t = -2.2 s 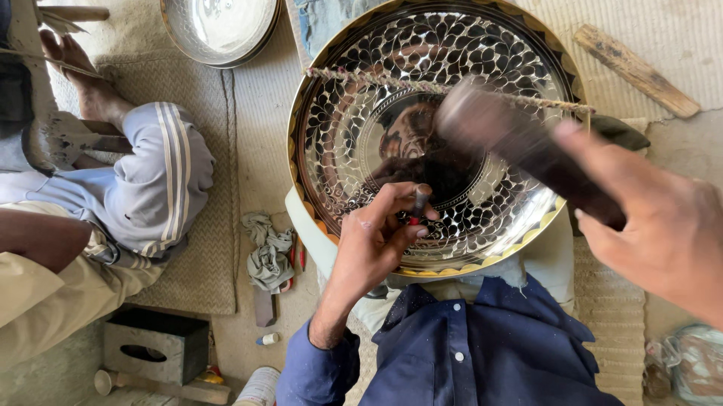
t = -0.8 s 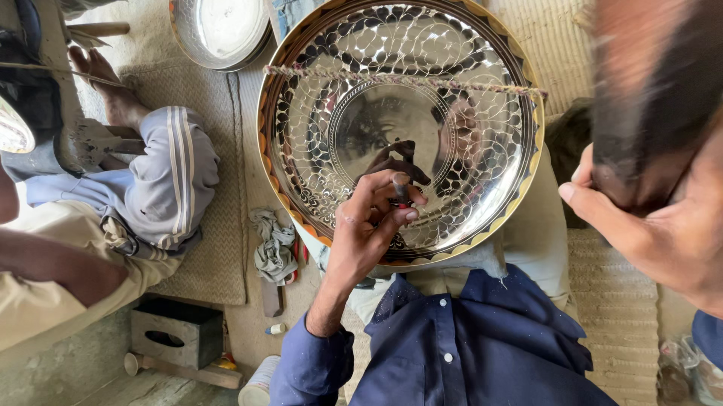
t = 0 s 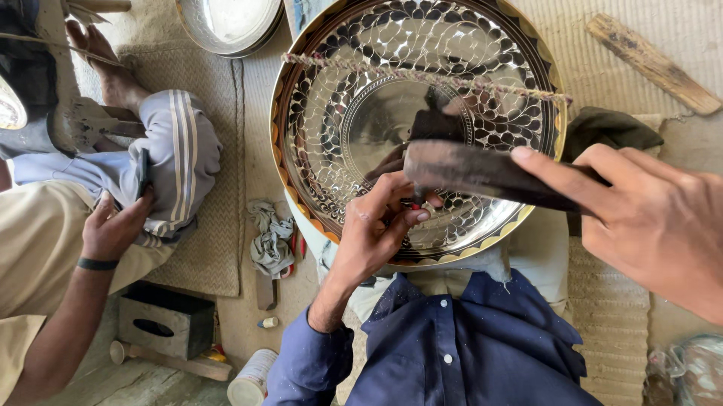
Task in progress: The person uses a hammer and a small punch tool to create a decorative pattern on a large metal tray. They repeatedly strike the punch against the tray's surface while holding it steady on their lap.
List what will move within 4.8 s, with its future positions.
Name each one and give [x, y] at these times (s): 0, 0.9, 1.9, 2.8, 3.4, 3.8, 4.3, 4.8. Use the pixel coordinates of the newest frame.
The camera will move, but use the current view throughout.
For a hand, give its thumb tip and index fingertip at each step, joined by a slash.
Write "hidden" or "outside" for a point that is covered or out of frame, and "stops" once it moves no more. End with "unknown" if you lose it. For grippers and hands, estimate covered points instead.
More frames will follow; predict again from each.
dark wooden mallet stick: [503, 177] [523, 162] [502, 176] [515, 148] [523, 131] [523, 141] [509, 171] [537, 141]
right hand: [580, 207]/[545, 146] [584, 206]/[552, 134] [581, 205]/[533, 135] [567, 186]/[551, 126] [586, 187]/[540, 126] [589, 195]/[547, 127] [588, 192]/[547, 129] [577, 196]/[560, 115]

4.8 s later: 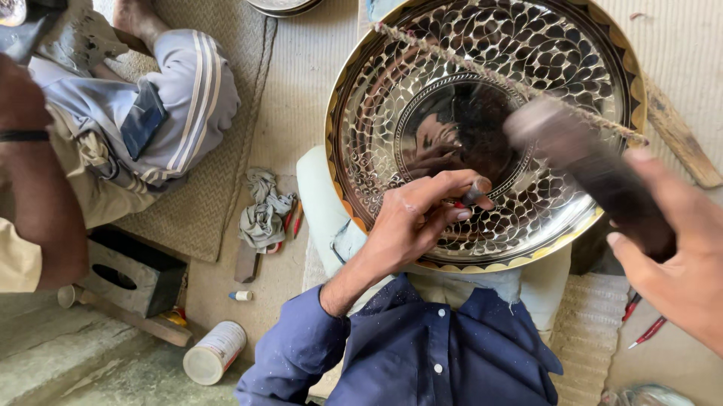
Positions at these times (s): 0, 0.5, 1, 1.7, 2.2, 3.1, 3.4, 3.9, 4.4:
dark wooden mallet stick: [593, 175] [620, 187] [655, 247] [578, 213] [617, 192] [647, 170] [580, 192] [583, 188] [671, 256]
small metal punch with red band: [471, 195] [443, 176] [493, 187] [497, 200] [503, 198] [505, 200] [505, 200] [498, 196] [465, 167]
left hand: [460, 208]/[480, 174] [452, 192]/[458, 161] [489, 202]/[511, 160] [491, 216]/[526, 177] [486, 217]/[522, 181] [489, 216]/[530, 184] [491, 219]/[533, 186] [484, 205]/[514, 183] [465, 189]/[478, 150]
right hand: [616, 236]/[628, 155] [594, 252]/[652, 185] [565, 276]/[621, 264] [625, 271]/[659, 237] [616, 252]/[666, 198] [621, 250]/[678, 175] [624, 243]/[638, 172] [636, 240]/[683, 193] [573, 256]/[658, 225]

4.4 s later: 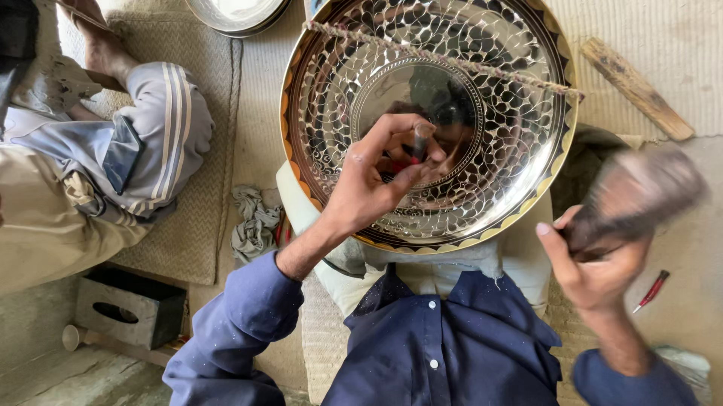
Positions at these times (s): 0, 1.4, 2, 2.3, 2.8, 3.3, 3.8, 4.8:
dark wooden mallet stick: [633, 203] [525, 150] [514, 155] [567, 124] [515, 155] [536, 149] [596, 114] [506, 168]
small metal punch with red band: [419, 147] [439, 167] [440, 172] [439, 171] [441, 173] [443, 174] [436, 163] [426, 181]
left hand: [424, 168]/[427, 128] [431, 182]/[449, 148] [433, 184]/[453, 151] [434, 186]/[452, 152] [437, 189]/[449, 156] [441, 188]/[456, 159] [439, 180]/[451, 142] [432, 189]/[443, 161]
right hand: [542, 220]/[616, 175] [570, 201]/[569, 136] [575, 197]/[561, 141] [572, 205]/[578, 132] [582, 192]/[593, 122] [592, 195]/[578, 128] [585, 193]/[616, 114] [585, 196]/[594, 149]

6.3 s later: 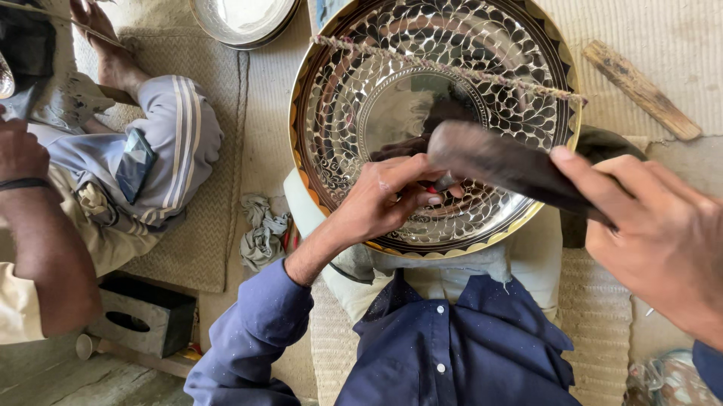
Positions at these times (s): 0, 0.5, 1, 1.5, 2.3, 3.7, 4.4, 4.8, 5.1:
dark wooden mallet stick: [522, 169] [556, 147] [544, 141] [517, 163] [598, 109] [507, 164] [528, 143] [501, 154] [573, 186]
small metal punch with red band: [442, 184] [443, 182] [440, 176] [397, 175] [420, 181] [425, 184] [413, 178] [419, 178] [398, 172]
left hand: [435, 199]/[451, 164] [436, 198]/[451, 165] [435, 190]/[450, 158] [411, 193]/[400, 157] [423, 196]/[426, 164] [425, 199]/[433, 168] [420, 195]/[425, 161] [421, 194]/[424, 160] [412, 188]/[403, 149]
right hand: [588, 210]/[559, 147] [585, 209]/[571, 141] [591, 191]/[586, 127] [592, 197]/[564, 138] [578, 194]/[587, 123] [579, 199]/[543, 132] [576, 204]/[564, 127] [580, 196]/[560, 121] [565, 221]/[612, 178]

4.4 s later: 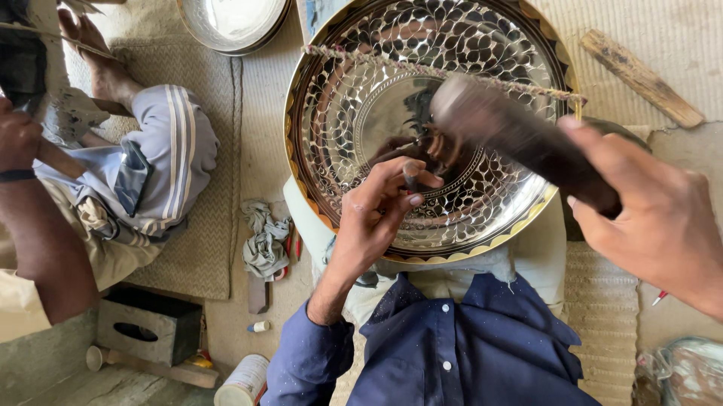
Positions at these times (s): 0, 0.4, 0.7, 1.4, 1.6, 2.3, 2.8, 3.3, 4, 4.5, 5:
dark wooden mallet stick: [525, 141] [499, 153] [573, 182] [667, 285] [540, 226] [579, 194] [561, 186] [548, 201] [603, 179] [584, 184] [682, 107]
small metal punch with red band: [411, 182] [418, 181] [396, 175] [457, 214] [458, 215] [458, 205] [460, 206] [460, 207] [461, 209] [431, 185] [446, 194]
left hand: [419, 198]/[423, 164] [420, 197]/[422, 163] [411, 191]/[400, 153] [448, 236]/[475, 193] [449, 235]/[478, 196] [450, 222]/[471, 185] [448, 221]/[470, 190] [450, 226]/[474, 187] [451, 228]/[476, 188] [439, 212]/[438, 171] [444, 217]/[445, 174]
right hand: [577, 200]/[562, 124] [581, 192]/[557, 118] [567, 217]/[613, 173] [593, 275]/[656, 249] [564, 261]/[586, 232] [567, 250]/[604, 184] [583, 248]/[576, 177] [578, 249]/[601, 175] [579, 247]/[606, 184] [570, 239]/[616, 167] [602, 200]/[637, 175]

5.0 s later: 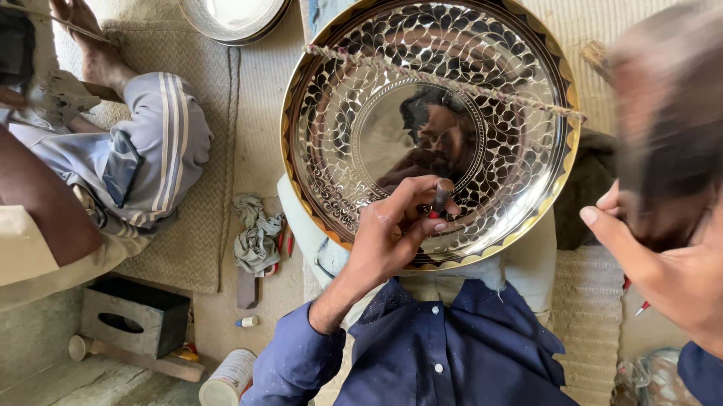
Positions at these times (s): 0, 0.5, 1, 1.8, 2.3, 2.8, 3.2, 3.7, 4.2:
dark wooden mallet stick: [672, 130] [516, 180] [509, 174] [511, 181] [538, 151] [513, 176] [530, 160] [589, 119] [524, 141]
small metal punch with red band: [439, 201] [433, 198] [428, 197] [430, 199] [430, 196] [433, 201] [406, 193] [420, 196] [416, 193]
left hand: [436, 223]/[440, 181] [438, 216]/[436, 179] [433, 213]/[431, 177] [431, 213]/[431, 176] [431, 213]/[432, 176] [434, 216]/[433, 177] [424, 208]/[402, 177] [430, 211]/[414, 179] [431, 210]/[415, 177]
right hand: [591, 215]/[626, 193] [592, 220]/[549, 157] [581, 209]/[547, 142] [594, 213]/[550, 143] [582, 213]/[552, 124] [590, 219]/[539, 146] [609, 192]/[560, 131] [600, 197]/[589, 143] [612, 187]/[559, 112]

